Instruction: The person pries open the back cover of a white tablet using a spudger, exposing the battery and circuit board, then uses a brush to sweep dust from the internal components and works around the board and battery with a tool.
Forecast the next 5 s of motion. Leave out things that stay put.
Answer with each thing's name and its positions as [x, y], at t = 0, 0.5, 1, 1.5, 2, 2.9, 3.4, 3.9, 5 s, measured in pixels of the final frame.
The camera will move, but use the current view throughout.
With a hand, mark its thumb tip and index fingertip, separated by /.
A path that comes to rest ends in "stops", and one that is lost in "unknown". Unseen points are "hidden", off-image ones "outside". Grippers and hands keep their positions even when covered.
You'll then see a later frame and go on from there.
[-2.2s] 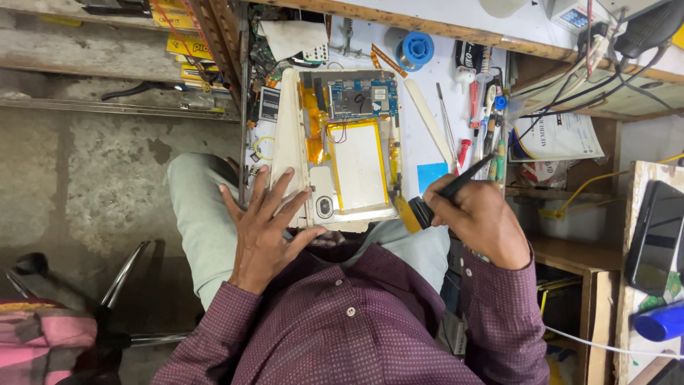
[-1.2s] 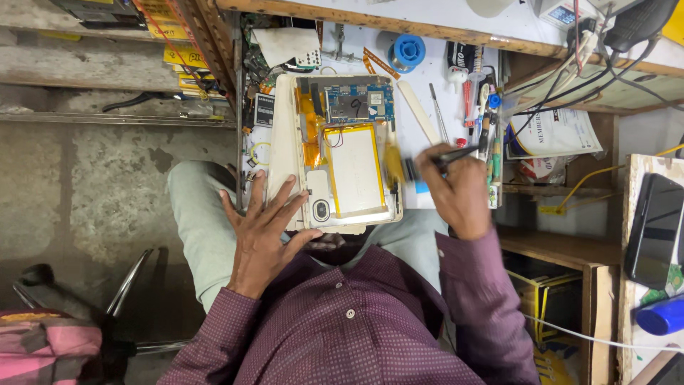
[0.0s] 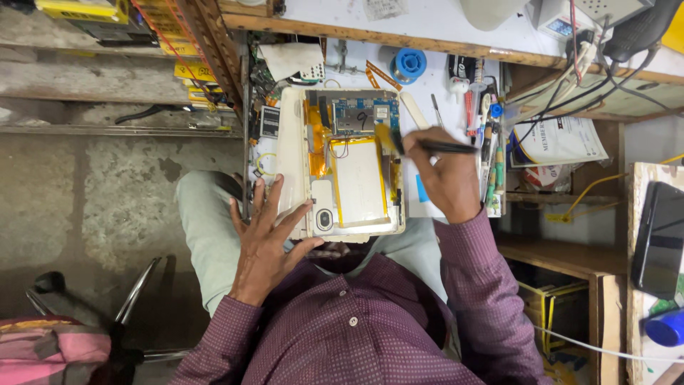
black brush with yellow bristles: [421, 144] [458, 129] [441, 121] [387, 124] [371, 123] [347, 114] [335, 90] [349, 85] [466, 94]
right hand: [412, 145]/[409, 143] [443, 133]/[445, 124] [427, 122]/[429, 116] [383, 130]/[384, 125] [370, 126]/[368, 122] [335, 122]/[334, 116] [325, 98]/[326, 95] [341, 89]/[340, 87] [449, 85]/[450, 86]

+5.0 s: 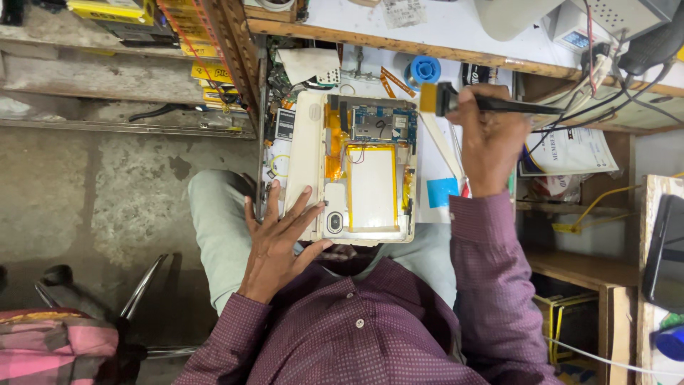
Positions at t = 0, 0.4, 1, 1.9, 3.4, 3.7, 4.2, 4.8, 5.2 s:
black brush with yellow bristles: [481, 103] [491, 127] [478, 179] [491, 212] [486, 116] stops
left hand: [329, 244]/[319, 207] [327, 245]/[318, 207] [323, 245]/[313, 206] [322, 245]/[312, 206] [323, 164]/[322, 148] [339, 166]/[335, 139] [360, 192]/[345, 142] stops
right hand: [463, 93]/[463, 94] [462, 122]/[455, 122] [440, 176]/[436, 179] [447, 213]/[444, 211] [409, 173]/[408, 163] [401, 181]/[400, 169] [404, 180]/[402, 168] [403, 153]/[407, 139] [408, 157]/[399, 140]

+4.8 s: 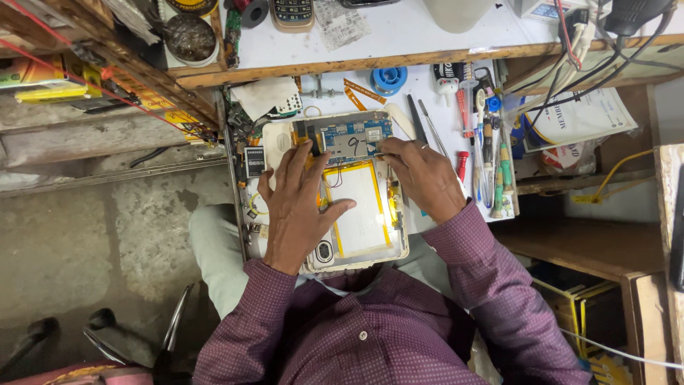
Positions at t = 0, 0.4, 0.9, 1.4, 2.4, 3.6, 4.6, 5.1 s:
silver tweezers with holes: hidden hidden hidden hidden hidden hidden [490, 150] [419, 217]
left hand: [354, 206]/[325, 156] [355, 204]/[327, 157] [354, 201]/[327, 156] [353, 201]/[328, 157] [346, 202]/[324, 158] [345, 201]/[324, 160] [345, 198]/[329, 162] [385, 221]/[385, 188]
right hand: [387, 160]/[387, 145] [393, 162]/[380, 148] [390, 169]/[374, 158] [388, 156]/[378, 146] [435, 197]/[436, 189] [484, 173]/[496, 172] [491, 172]/[501, 159] [443, 228]/[439, 220]

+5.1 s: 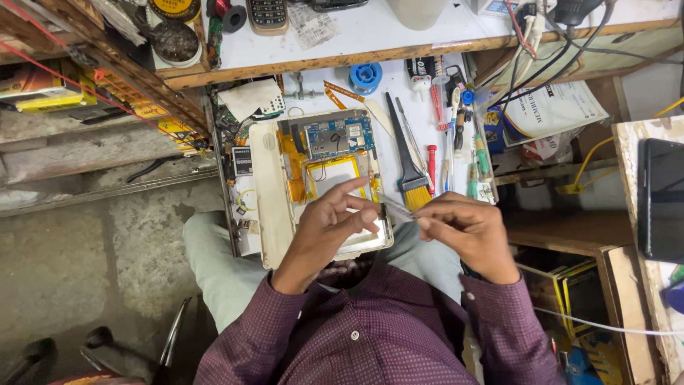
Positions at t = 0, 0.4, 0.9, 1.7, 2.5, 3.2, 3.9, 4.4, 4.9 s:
silver tweezers with holes: [404, 211] [402, 199] [424, 155] [410, 136] [410, 136] [405, 133] [401, 134] [433, 127] [396, 158]
left hand: [370, 214]/[369, 184] [362, 205]/[367, 198] [348, 189]/[347, 175] [312, 181]/[304, 162] [309, 183]/[308, 164] [364, 184]/[349, 146] [364, 188]/[355, 152] [364, 185]/[365, 164] [358, 185]/[369, 174]
right hand: [428, 220]/[424, 212] [413, 201]/[410, 190] [408, 160]/[410, 154] [400, 136]/[405, 135] [396, 138]/[397, 138] [394, 138]/[397, 137] [393, 138]/[399, 139] [425, 132]/[421, 125] [377, 165]/[381, 162]

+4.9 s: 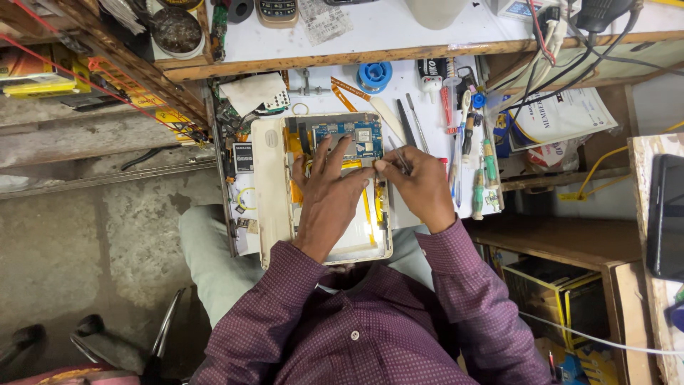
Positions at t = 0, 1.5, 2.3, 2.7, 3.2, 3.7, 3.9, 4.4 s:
silver tweezers with holes: [401, 158] [410, 159] [368, 204] [368, 203] [336, 151] [318, 152] [312, 155] [310, 161]
left hand: [361, 184]/[372, 174] [310, 193]/[304, 170] [308, 149]/[308, 148] [308, 156]/[305, 148] [321, 195]/[288, 161] [329, 194]/[294, 160] [328, 194]/[293, 160] [327, 194]/[287, 159]
right hand: [381, 164]/[385, 162] [395, 153]/[395, 157] [360, 211]/[363, 205] [359, 209]/[361, 202] [350, 154]/[331, 145] [333, 148]/[307, 142] [327, 145]/[297, 146] [320, 151]/[293, 153]

